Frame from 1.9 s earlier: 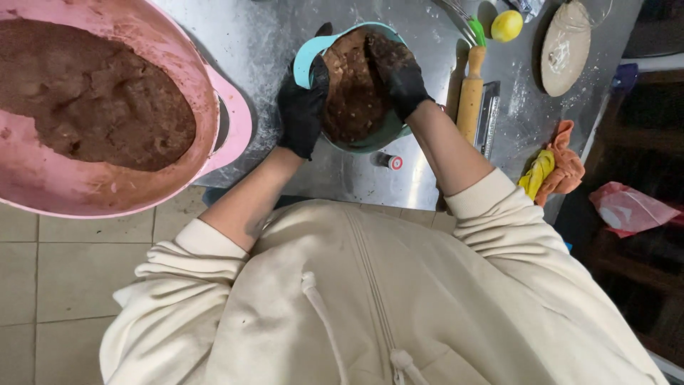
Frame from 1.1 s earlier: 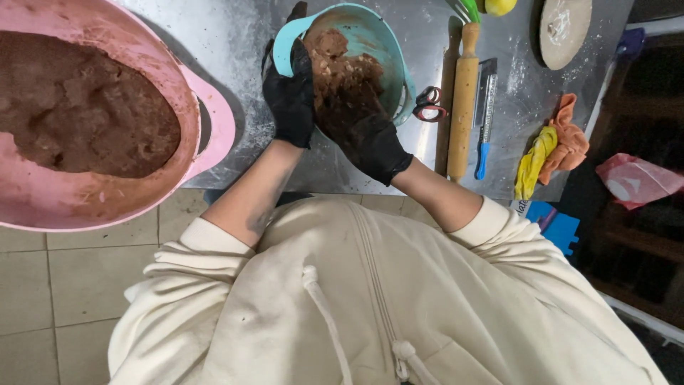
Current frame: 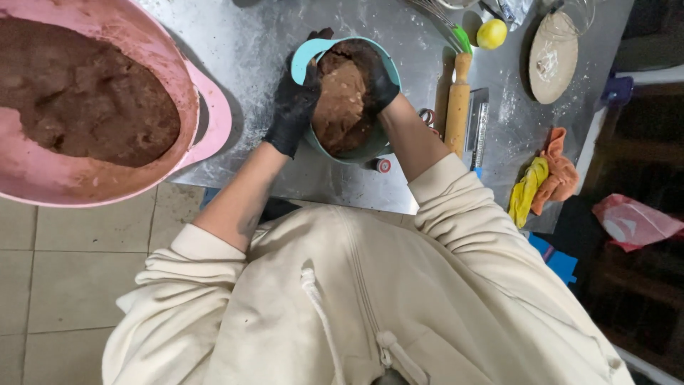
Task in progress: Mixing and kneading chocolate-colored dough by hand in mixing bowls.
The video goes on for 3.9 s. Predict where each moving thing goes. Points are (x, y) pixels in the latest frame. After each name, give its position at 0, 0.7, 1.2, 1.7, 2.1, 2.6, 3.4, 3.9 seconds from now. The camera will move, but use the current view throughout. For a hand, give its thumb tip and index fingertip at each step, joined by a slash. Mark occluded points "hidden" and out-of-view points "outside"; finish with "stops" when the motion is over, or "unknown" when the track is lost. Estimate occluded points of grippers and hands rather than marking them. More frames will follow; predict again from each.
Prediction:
teal mixing bowl: (352, 99) (352, 92) (365, 103) (369, 110) (370, 106) (383, 106) (402, 102) (397, 109)
small chocolate dough lump with nut pieces: (342, 102) (343, 111) (352, 119) (345, 116) (349, 117) (350, 116) (382, 105) (368, 118)
left hand: (318, 59)/(319, 38) (310, 55)/(315, 36) (326, 62)/(337, 41) (324, 70)/(329, 52) (321, 65)/(331, 46) (342, 75)/(346, 53) (367, 75)/(370, 52) (363, 92)/(362, 77)
right hand: (354, 52)/(338, 49) (362, 129)/(344, 86) (340, 112)/(335, 73) (349, 101)/(347, 68) (362, 137)/(360, 100) (357, 118)/(350, 94) (360, 126)/(359, 110) (355, 120)/(348, 89)

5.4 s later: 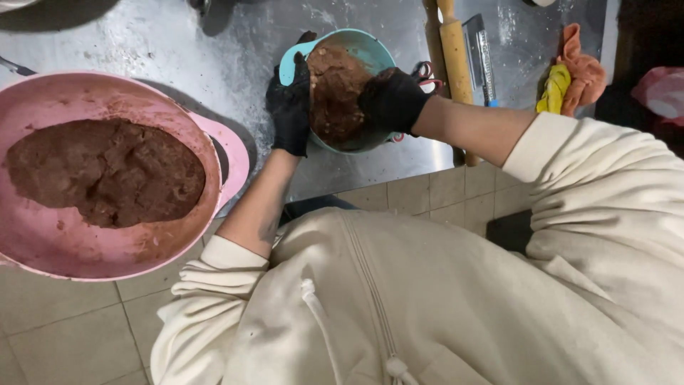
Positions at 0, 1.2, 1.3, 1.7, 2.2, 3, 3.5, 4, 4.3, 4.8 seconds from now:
teal mixing bowl: (351, 91) (347, 91) (349, 96) (342, 97) (336, 76) (348, 93) (340, 101) (340, 101) (341, 104) (351, 104)
small chocolate dough lump with nut pieces: (338, 94) (337, 97) (338, 102) (328, 102) (330, 84) (335, 96) (329, 101) (329, 109) (328, 111) (331, 119)
left hand: (308, 65)/(305, 45) (307, 58)/(306, 43) (309, 60)/(308, 47) (298, 68)/(296, 51) (311, 82)/(279, 55) (314, 89)/(298, 55) (299, 86)/(292, 62) (275, 74)/(288, 48) (276, 76)/(293, 54) (297, 87)/(293, 72)
right hand: (372, 109)/(374, 107) (354, 109)/(341, 95) (344, 106)/(329, 89) (356, 116)/(345, 101) (359, 78)/(359, 61) (351, 52)/(337, 45) (346, 50)/(331, 49) (332, 74)/(315, 71) (335, 111)/(309, 104) (335, 128)/(321, 88)

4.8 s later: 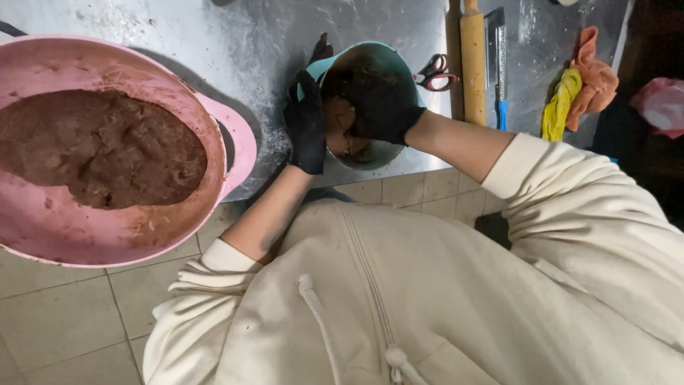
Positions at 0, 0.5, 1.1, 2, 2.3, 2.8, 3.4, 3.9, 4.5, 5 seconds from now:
teal mixing bowl: (367, 105) (361, 106) (357, 103) (373, 103) (355, 94) (358, 101) (374, 109) (371, 99) (340, 95) (324, 100)
small chocolate dough lump with nut pieces: (345, 118) (338, 107) (350, 114) (349, 106) (341, 95) (350, 110) (357, 116) (352, 100) (320, 105) (308, 105)
left hand: (313, 84)/(309, 68) (314, 81)/(314, 64) (300, 80)/(304, 64) (323, 89)/(318, 78) (297, 78)/(294, 64) (305, 85)/(303, 64) (325, 81)/(327, 68) (327, 80)/(324, 58) (273, 72)/(278, 56) (257, 76)/(257, 67)
right hand: (349, 128)/(336, 85) (347, 105)/(347, 59) (380, 127)/(376, 97) (339, 109)/(331, 76) (348, 105)/(354, 63) (370, 106)/(361, 90) (354, 126)/(340, 86) (343, 107)/(326, 64) (328, 94)/(303, 59) (332, 112)/(321, 91)

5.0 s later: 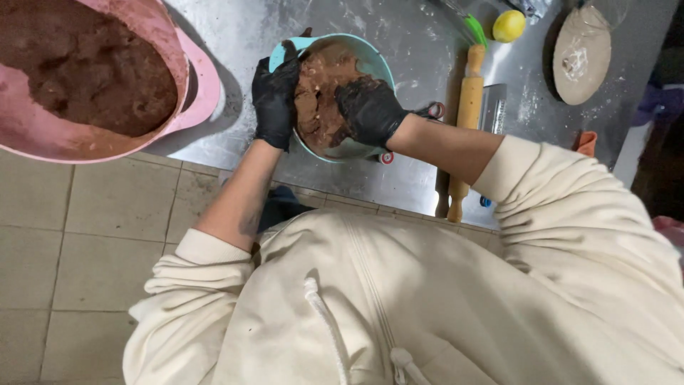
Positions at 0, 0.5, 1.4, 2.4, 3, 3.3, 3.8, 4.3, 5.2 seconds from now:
teal mixing bowl: (343, 97) (351, 106) (342, 102) (329, 101) (332, 109) (329, 107) (346, 107) (335, 102) (341, 98)
small chocolate dough lump with nut pieces: (324, 102) (334, 100) (321, 105) (319, 100) (335, 119) (322, 122) (332, 119) (321, 114) (324, 111)
left hand: (289, 58)/(289, 51) (301, 63)/(298, 60) (289, 79)/(282, 62) (263, 74)/(271, 60) (257, 77)/(260, 50) (279, 68)/(273, 39) (300, 71)/(294, 55) (283, 68)/(288, 58) (287, 70)/(288, 53)
right hand: (344, 114)/(339, 92) (335, 116)/(334, 101) (325, 105)/(328, 59) (323, 55)/(307, 48) (339, 97)/(312, 71) (344, 138)/(316, 104) (327, 131)/(311, 91) (327, 103)/(317, 57) (334, 123)/(333, 95)

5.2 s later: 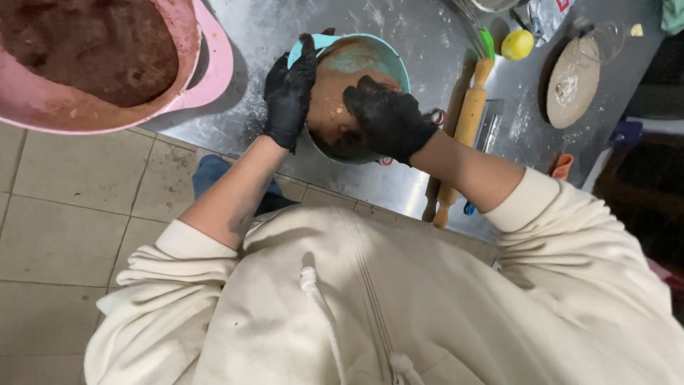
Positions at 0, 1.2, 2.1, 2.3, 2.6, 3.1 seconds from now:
teal mixing bowl: (356, 98) (368, 108) (364, 98) (367, 109) (376, 100) (361, 93)
small chocolate dough lump with nut pieces: (337, 109) (361, 108) (354, 94) (355, 102) (356, 96) (347, 92)
left hand: (306, 61)/(309, 44) (332, 62)/(341, 64) (326, 69)/(325, 53) (333, 66)/(341, 55) (339, 67)/(335, 58) (317, 64)/(325, 43)
right hand: (345, 123)/(348, 94) (386, 123)/(377, 107) (377, 124)/(366, 97) (374, 124)/(370, 107) (356, 108)/(350, 93) (355, 124)/(349, 100)

